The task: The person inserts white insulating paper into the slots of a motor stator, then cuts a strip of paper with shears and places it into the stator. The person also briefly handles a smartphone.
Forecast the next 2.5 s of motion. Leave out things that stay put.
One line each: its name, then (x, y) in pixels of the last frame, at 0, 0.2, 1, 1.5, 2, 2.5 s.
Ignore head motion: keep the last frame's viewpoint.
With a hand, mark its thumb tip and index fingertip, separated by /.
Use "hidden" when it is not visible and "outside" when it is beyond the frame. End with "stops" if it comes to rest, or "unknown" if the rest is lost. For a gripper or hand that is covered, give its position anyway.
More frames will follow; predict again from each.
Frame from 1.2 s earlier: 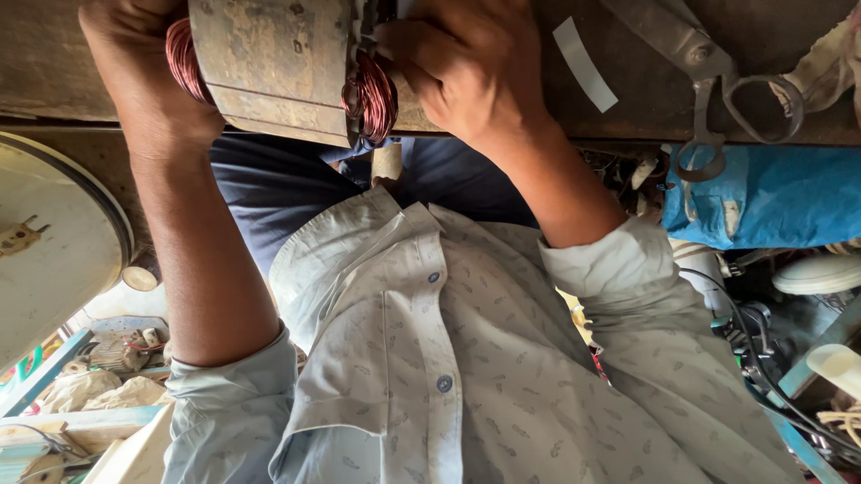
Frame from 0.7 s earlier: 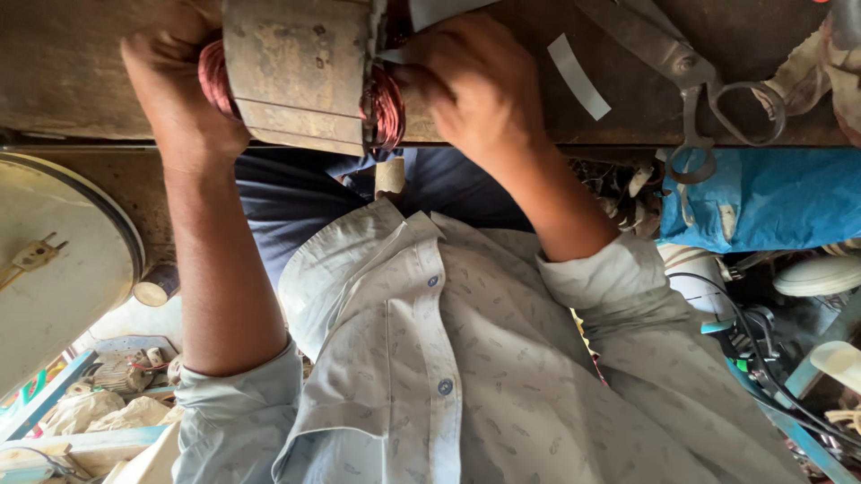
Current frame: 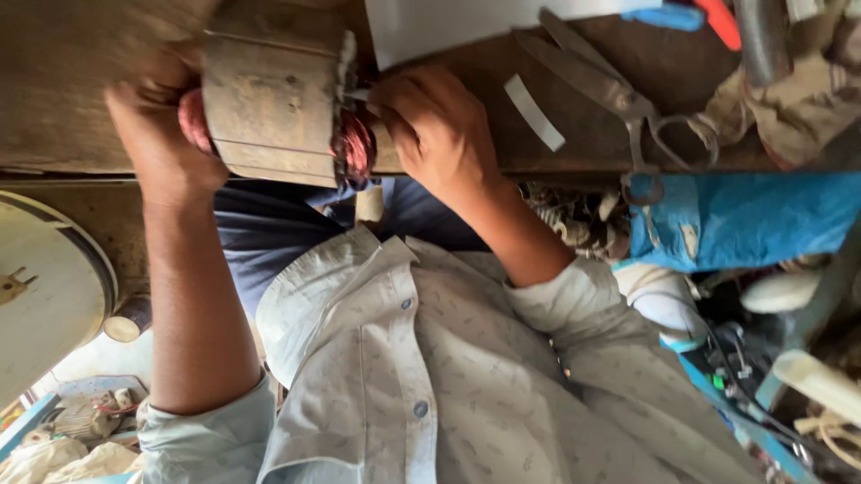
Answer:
narrow white paper strip: (533, 113) (533, 113) (533, 113) (533, 113) (528, 108) outside
left hand: (219, 66)/(220, 83) (240, 67)/(217, 88) (225, 74)/(204, 98) (209, 71)/(184, 105) (181, 283)/(233, 233) (527, 268)/(529, 232)
right hand: (382, 103)/(378, 93) (366, 100)/(365, 87) (362, 87)/(375, 79) (360, 88)/(378, 81) (517, 183)/(537, 128) (488, 97)/(493, 91)

